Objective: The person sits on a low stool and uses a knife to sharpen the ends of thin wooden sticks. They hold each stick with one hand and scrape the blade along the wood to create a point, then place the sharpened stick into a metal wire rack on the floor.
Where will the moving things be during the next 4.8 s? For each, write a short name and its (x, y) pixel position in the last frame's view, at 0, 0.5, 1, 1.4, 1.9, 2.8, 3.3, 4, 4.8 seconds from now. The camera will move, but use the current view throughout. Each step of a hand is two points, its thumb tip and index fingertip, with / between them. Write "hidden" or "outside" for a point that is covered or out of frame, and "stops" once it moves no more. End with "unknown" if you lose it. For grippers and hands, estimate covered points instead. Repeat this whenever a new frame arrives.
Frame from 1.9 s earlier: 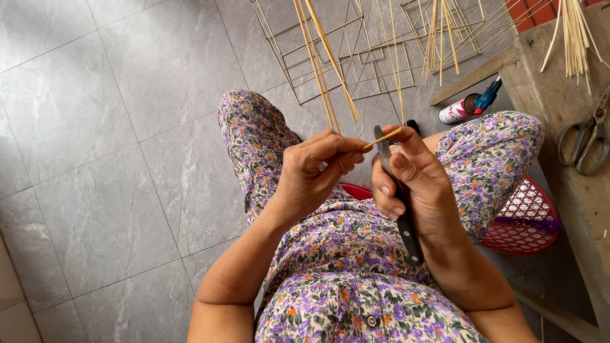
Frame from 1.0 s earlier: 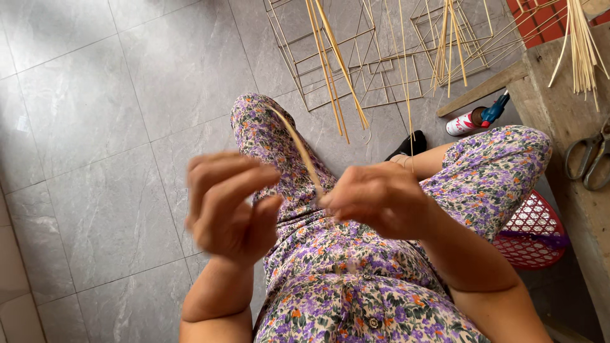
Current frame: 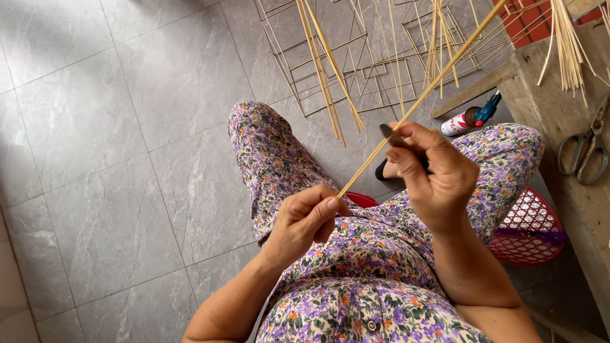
black-handled knife: (410, 151) (445, 123) (425, 134) (480, 110) (410, 139) (469, 112) (547, 123) (382, 167) (385, 151)
long thin bamboo stick: (410, 112) (423, 125) (417, 120) (406, 144) (381, 138) (354, 179) (315, 189) (349, 126) (355, 132)
left hand: (332, 198)/(343, 214) (318, 218)/(326, 223) (372, 159)/(382, 171) (316, 203)/(323, 216) (356, 163)/(371, 172) (318, 201)/(328, 215) (294, 206)/(306, 215) (345, 131)/(343, 128) (346, 138)/(346, 139)
right hand: (390, 146)/(399, 129) (435, 122)/(445, 104) (414, 129)/(422, 113) (470, 103)/(481, 87) (398, 134)/(402, 117) (458, 108)/(468, 91) (566, 79)/(566, 72) (362, 130)/(360, 126) (370, 120)/(366, 122)

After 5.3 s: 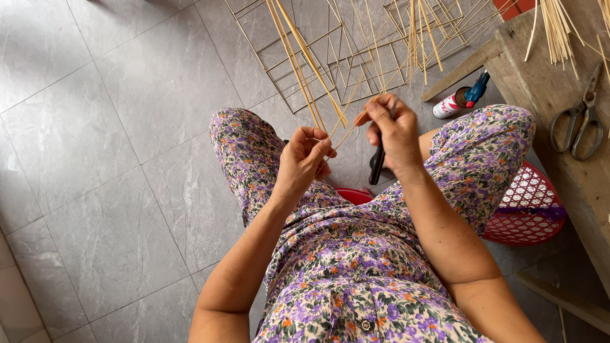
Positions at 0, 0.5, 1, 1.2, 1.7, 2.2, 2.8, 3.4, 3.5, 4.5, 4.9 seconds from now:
black-handled knife: (380, 148) (357, 178) (391, 143) (460, 71) (416, 113) (377, 150) (487, 128) (578, 170) (562, 171) (438, 174) (362, 191)
long thin bamboo stick: (338, 145) (327, 109) (286, 92) (269, 85) (256, 68) (292, 76) (469, 104) (459, 145) (428, 143) hidden hidden
thin split bamboo strip: hidden hidden (386, 57) (436, 35) (388, 52) (369, 45) hidden hidden hidden hidden hidden
left hand: (326, 139)/(325, 138) (326, 117)/(329, 118) (312, 84)/(318, 80) (268, 88)/(274, 78) (263, 106)/(265, 96) (293, 85)/(293, 69) (366, 172)/(374, 162) (298, 149)/(302, 144) (296, 141)/(299, 134) outside (297, 178)/(294, 163)
right hand: (373, 102)/(370, 109) (333, 138)/(324, 129) (374, 92)/(373, 96) (440, 9)/(435, 18) (391, 62)/(394, 66) (346, 110)/(339, 119) (492, 82)/(481, 87) outside/(608, 132) (606, 130)/(594, 131) (453, 129)/(437, 117) (355, 180)/(335, 163)

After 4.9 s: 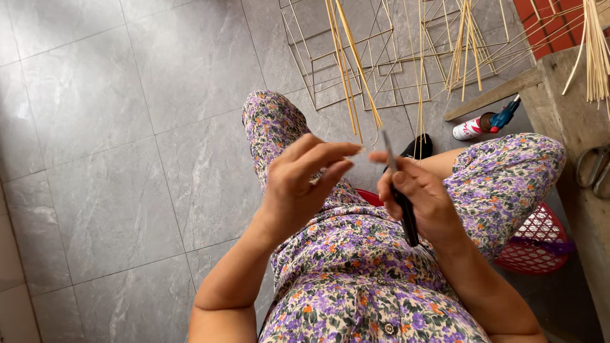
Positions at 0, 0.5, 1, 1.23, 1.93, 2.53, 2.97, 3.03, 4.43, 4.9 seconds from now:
black-handled knife: (400, 189) (409, 193) (405, 191) (427, 178) (451, 142) (326, 185) (404, 143) (423, 142) (429, 154) (407, 184)
long thin bamboo stick: hidden (336, 182) (336, 182) (391, 150) (223, 47) (220, 56) (230, 81) (240, 89) (379, 139) (380, 151)
left hand: (350, 160)/(354, 143) (383, 166)/(389, 141) (384, 165)/(389, 143) (376, 164)/(379, 151) (232, 67)/(243, 56) (187, 39)/(189, 27) (182, 63)/(184, 55) (187, 69)/(189, 62) (379, 147)/(385, 122) (385, 156)/(391, 130)
right hand: (397, 176)/(376, 157) (419, 186)/(403, 138) (414, 183)/(398, 137) (440, 159)/(424, 123) (458, 133)/(434, 105) (311, 197)/(308, 189) (385, 150)/(380, 150) (397, 144)/(392, 143) (447, 146)/(410, 108) (419, 168)/(405, 124)

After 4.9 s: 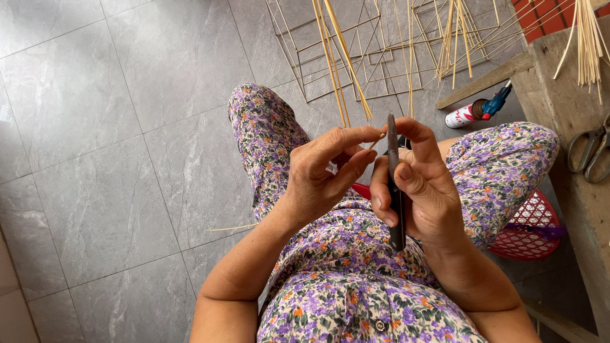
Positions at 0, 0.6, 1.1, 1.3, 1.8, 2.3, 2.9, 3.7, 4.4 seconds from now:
black-handled knife: (395, 183) (389, 185) (388, 185) (389, 185) (389, 180) (385, 174) (381, 171) (370, 172) (309, 161)
long thin bamboo stick: (367, 150) (363, 151) (315, 191) (315, 191) (317, 188) (314, 188) (363, 131) (353, 133) (288, 118)
left hand: (372, 154)/(377, 128) (369, 153)/(372, 131) (360, 149)/(370, 128) (361, 150)/(371, 126) (363, 146)/(373, 124) (365, 140)/(372, 121) (364, 135)/(364, 122) (347, 140)/(351, 124) (274, 181)/(297, 185)
right hand: (406, 167)/(391, 121) (402, 171)/(385, 128) (399, 172)/(385, 129) (400, 172)/(388, 129) (402, 165)/(391, 129) (400, 157)/(386, 127) (392, 149)/(377, 120) (376, 144)/(356, 123) (300, 170)/(296, 145)

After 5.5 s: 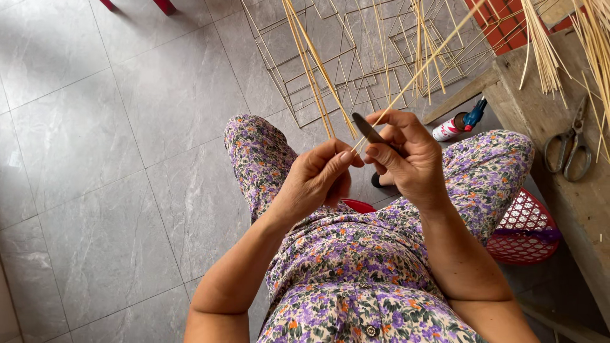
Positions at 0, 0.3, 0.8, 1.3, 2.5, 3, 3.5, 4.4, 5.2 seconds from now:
black-handled knife: (379, 141) (416, 129) (408, 121) (426, 131) (370, 149) (425, 95) (413, 110) hidden (474, 73)
long thin bamboo stick: (405, 88) (414, 110) (386, 132) (377, 151) hidden (420, 62) (400, 63) (385, 66) (385, 66)
pale bamboo stick: (433, 52) (433, 52) (433, 52) (433, 52) (433, 52) (433, 52) (433, 52) outside (461, 8)
left hand: (346, 155)/(358, 167) (333, 179)/(342, 192) (312, 199)/(329, 198) (333, 192)/(342, 207) unknown
right hand: (370, 149)/(372, 121) (408, 127)/(414, 101) (403, 130)/(407, 109) (421, 121)/(423, 101) (347, 149)/(331, 149) (407, 75)/(401, 71) (402, 93)/(401, 89) (482, 49)/(494, 36) (458, 68)/(460, 73)

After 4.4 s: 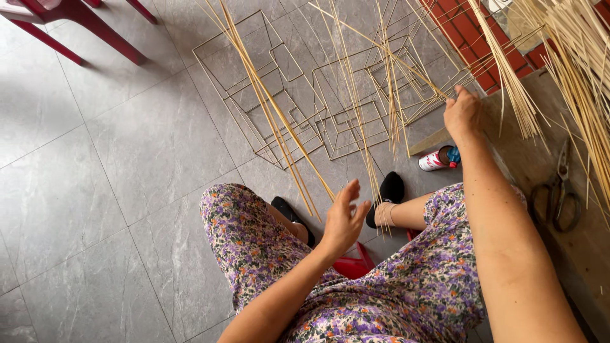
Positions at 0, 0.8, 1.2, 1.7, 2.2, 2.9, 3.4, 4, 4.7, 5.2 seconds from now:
black-handled knife: hidden (444, 119) (434, 138) (439, 153) (392, 172) (339, 192) (329, 176) (329, 176) (335, 195) (350, 234)
pale bamboo stick: (381, 50) (422, 60) (409, 78) (398, 83) stops
thick yellow bamboo stick: (276, 107) (276, 107) (276, 107) (276, 107) (276, 107) (289, 123) (290, 125) (290, 128) (306, 121) (289, 167)
left hand: (366, 201)/(354, 182) (371, 157)/(378, 157) (377, 160)/(378, 157) (327, 193)/(323, 179) (290, 207)/(287, 199) (293, 207)/(293, 199) (300, 202)/(295, 193) (299, 202)/(296, 193) (291, 207)/(286, 197) (309, 255)/(318, 233)
right hand: (448, 97)/(458, 84) (427, 115)/(430, 119) (416, 127)/(416, 131) (420, 135)/(415, 133) (308, 174)/(314, 172) (312, 172)/(316, 171) (304, 172)/(314, 166) (310, 171)/(316, 174) (317, 181)/(318, 180) (330, 229)/(328, 226)

